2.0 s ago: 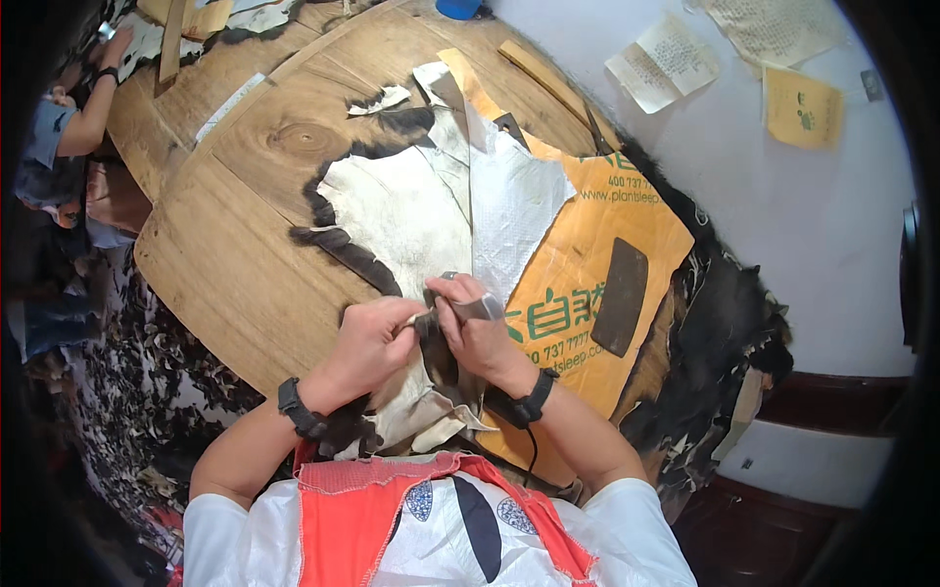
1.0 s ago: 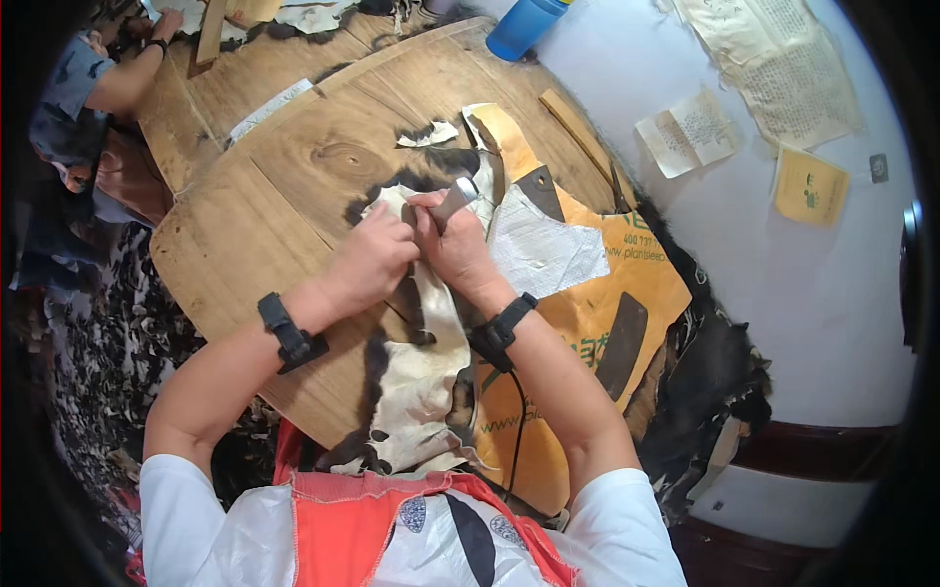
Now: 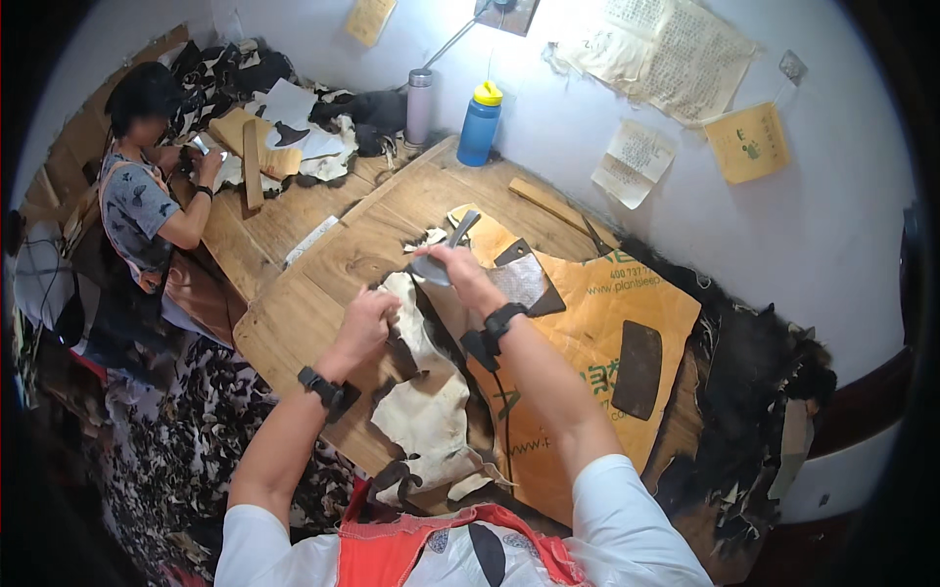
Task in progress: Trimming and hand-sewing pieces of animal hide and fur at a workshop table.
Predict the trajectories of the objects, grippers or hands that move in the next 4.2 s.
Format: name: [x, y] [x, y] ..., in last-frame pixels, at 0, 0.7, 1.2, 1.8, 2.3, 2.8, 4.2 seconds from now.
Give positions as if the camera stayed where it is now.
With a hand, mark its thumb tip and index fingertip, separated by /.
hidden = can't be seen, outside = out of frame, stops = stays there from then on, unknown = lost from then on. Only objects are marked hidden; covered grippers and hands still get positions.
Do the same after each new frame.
orange vest pattern sheet: [580, 338] [548, 337] [538, 331] [558, 359] [591, 363] [583, 341] [583, 341]
metal fur knife with flared blade: [455, 235] [430, 328] [448, 332] [581, 343] [581, 343] [528, 330] [560, 342]
left hand: [397, 319]/[406, 306] [383, 330]/[374, 292] [406, 339]/[404, 334] [414, 304]/[411, 262] [472, 329]/[487, 299] [485, 326]/[486, 287] [406, 324]/[427, 291]
right hand: [432, 252]/[417, 247] [424, 324]/[424, 300] [442, 317]/[449, 306] [471, 307]/[474, 285] [548, 298]/[561, 299] [546, 339]/[548, 322] [529, 354]/[545, 364]

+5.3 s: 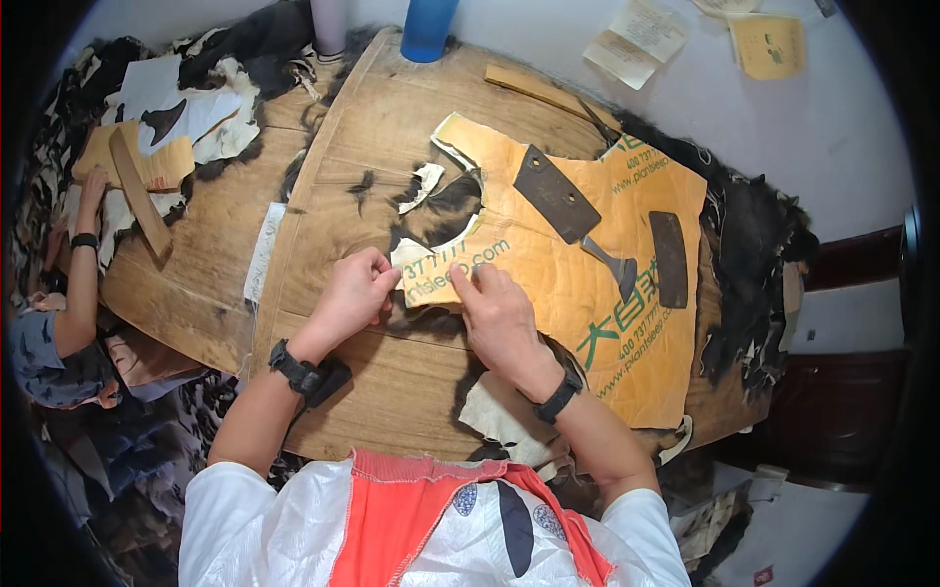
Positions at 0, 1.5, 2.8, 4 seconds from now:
black and white fur hide: [499, 411] [523, 385] [575, 380] [575, 380]
orange vest pattern sheet: [587, 264] [598, 275] [633, 285] [622, 272]
small curved hide scrap: [677, 440] [677, 440] [677, 440] [734, 425]
left hand: [398, 272]/[390, 278] [457, 347]/[472, 294] [513, 270]/[527, 207] [653, 462]/[654, 446]
right hand: [473, 307]/[457, 268] [546, 380]/[558, 381] [574, 274]/[579, 262] [745, 427]/[742, 426]

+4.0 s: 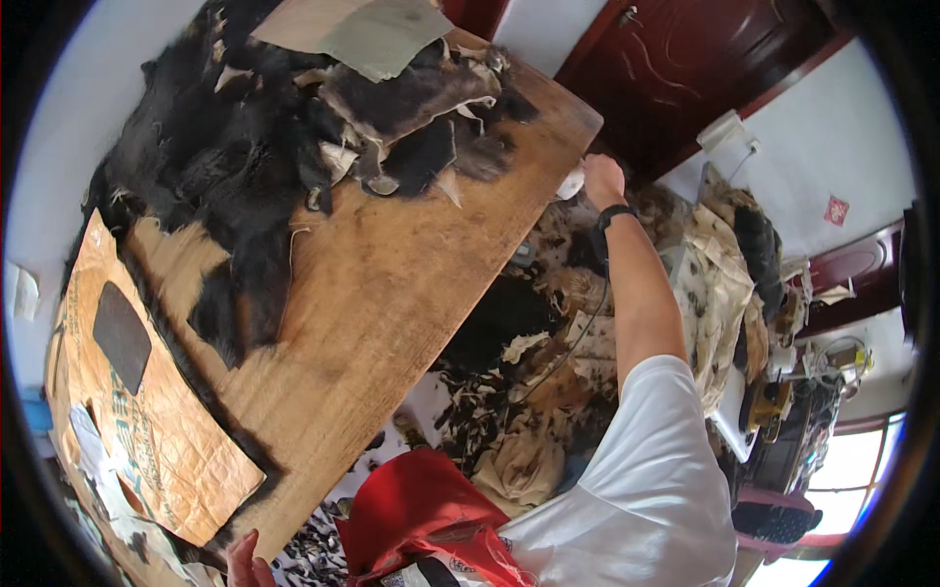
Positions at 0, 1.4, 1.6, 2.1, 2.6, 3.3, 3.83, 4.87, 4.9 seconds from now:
black and white fur hide: [139, 536] [124, 484] [131, 484] [122, 477] [153, 516] [152, 520] [159, 501] stops
needle with white thread: hidden [122, 506] [125, 506] [122, 509] [117, 505] [111, 511] [172, 542] [152, 583] [149, 582]
left hand: [257, 557]/[249, 535] [125, 512]/[118, 506] [127, 510]/[122, 504] [126, 513]/[122, 509] stops
right hand: [589, 164]/[587, 166] [125, 512]/[116, 496] [131, 513]/[125, 501] [123, 513]/[123, 507] [113, 501]/[114, 498] [120, 517]/[115, 515] [163, 537]/[164, 533] outside outside/[155, 583]

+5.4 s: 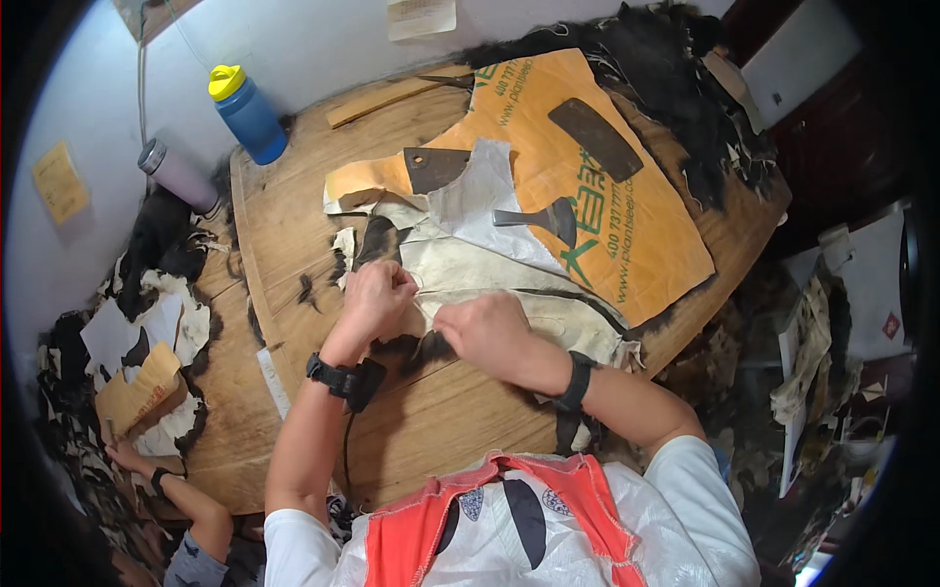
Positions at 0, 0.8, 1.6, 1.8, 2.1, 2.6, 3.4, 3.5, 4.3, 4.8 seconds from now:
black and white fur hide: [507, 286] [504, 298] [503, 300] [504, 296] [491, 289] [502, 307] [502, 307] [502, 307] [510, 323] [516, 317]
needle with white thread: [429, 318] [415, 405] [430, 398] [439, 360] [518, 340] [462, 293] [655, 275] [694, 198] [513, 283] [506, 273]
left hand: [406, 285]/[401, 285] [390, 296]/[389, 291] [394, 295]/[390, 291] [401, 299]/[405, 294] [397, 296]/[397, 307] [471, 349]/[442, 284] [458, 326]/[441, 285] [468, 308]/[464, 281] [493, 289]/[491, 283] [497, 293]/[496, 284]
right hand: [441, 330]/[447, 331] [432, 406]/[441, 403] [446, 413]/[461, 407] [458, 387]/[476, 382] [529, 345]/[538, 341] [469, 308]/[461, 305] [666, 271]/[657, 268] [689, 220]/[681, 212] [519, 285]/[527, 282] [513, 263]/[511, 262]

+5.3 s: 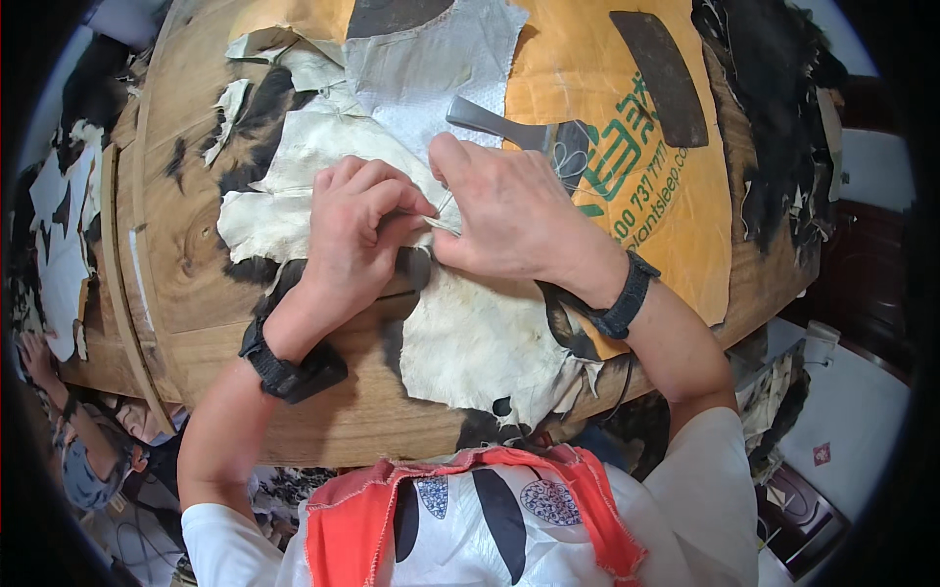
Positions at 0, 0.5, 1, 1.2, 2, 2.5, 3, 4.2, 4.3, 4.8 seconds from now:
black and white fur hide: [448, 279] [442, 272] [444, 247] [437, 239] [432, 235] [426, 233] [432, 255] [428, 242] [439, 247] [427, 246]
needle with white thread: [441, 205] [416, 203] [708, 285] [547, 270] [426, 451] [445, 306] [455, 271] [427, 447] [420, 402] [423, 430]
left hand: [413, 221]/[419, 213] [414, 215]/[409, 204] [411, 220]/[423, 199] [409, 215]/[415, 196] [404, 223]/[407, 209] [415, 199]/[402, 194] [428, 235]/[422, 229] [408, 199]/[401, 196] [416, 220]/[417, 213] [405, 205]/[401, 200]
right hand: [444, 221]/[454, 174] [434, 228]/[442, 225] [714, 259]/[712, 256] [567, 263]/[573, 259] [443, 479]/[451, 462] [449, 362]/[469, 350] [465, 281]/[465, 283] [445, 480]/[447, 463] [432, 453]/[435, 434] [446, 452]/[448, 435]

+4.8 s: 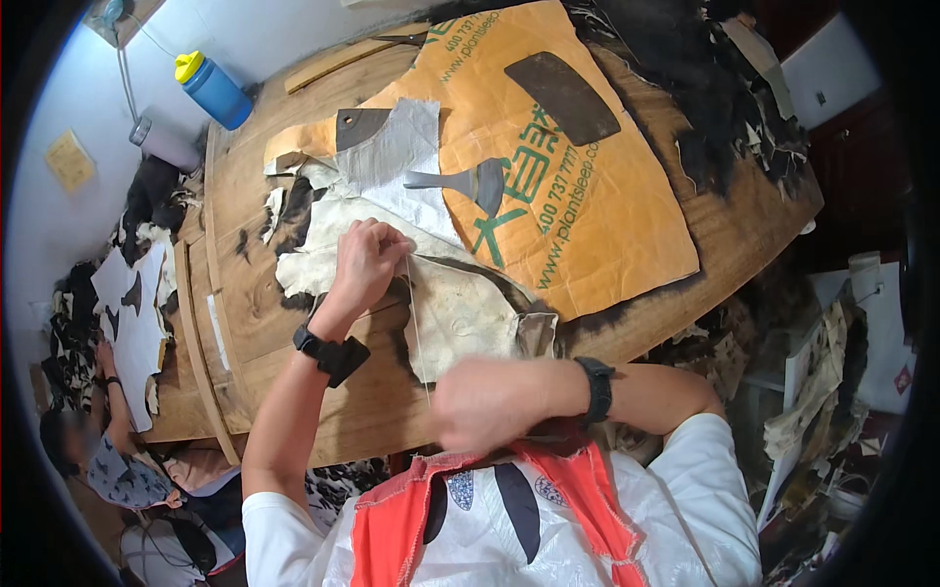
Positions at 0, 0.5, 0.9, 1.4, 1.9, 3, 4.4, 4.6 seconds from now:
black and white fur hide: [429, 279] [427, 281] [429, 284] [436, 274] [436, 274] [436, 274] [499, 308] [498, 309]
orange vest pattern sheet: [510, 150] [510, 150] [510, 150] [510, 150] [510, 150] [511, 143] [425, 167] [425, 167]
metal fur knife with flared blade: [463, 182] [463, 182] [463, 182] [463, 182] [463, 182] [460, 183] [374, 224] [367, 234]
needle with white thread: [427, 393] [427, 304] [540, 316] [452, 267] hidden hidden hidden hidden
left hand: [403, 249]/[400, 247] [405, 251]/[397, 249] [397, 257]/[408, 260] [397, 263]/[390, 224] [407, 275]/[384, 218] [349, 155]/[343, 139] [325, 245]/[326, 240] [325, 241]/[325, 236]
right hand: [447, 409]/[450, 399] [453, 323]/[460, 325] [544, 308]/[567, 319] [452, 271]/[466, 262] [631, 192]/[633, 191] [474, 170]/[459, 138] [340, 227]/[336, 226] [333, 239]/[340, 231]

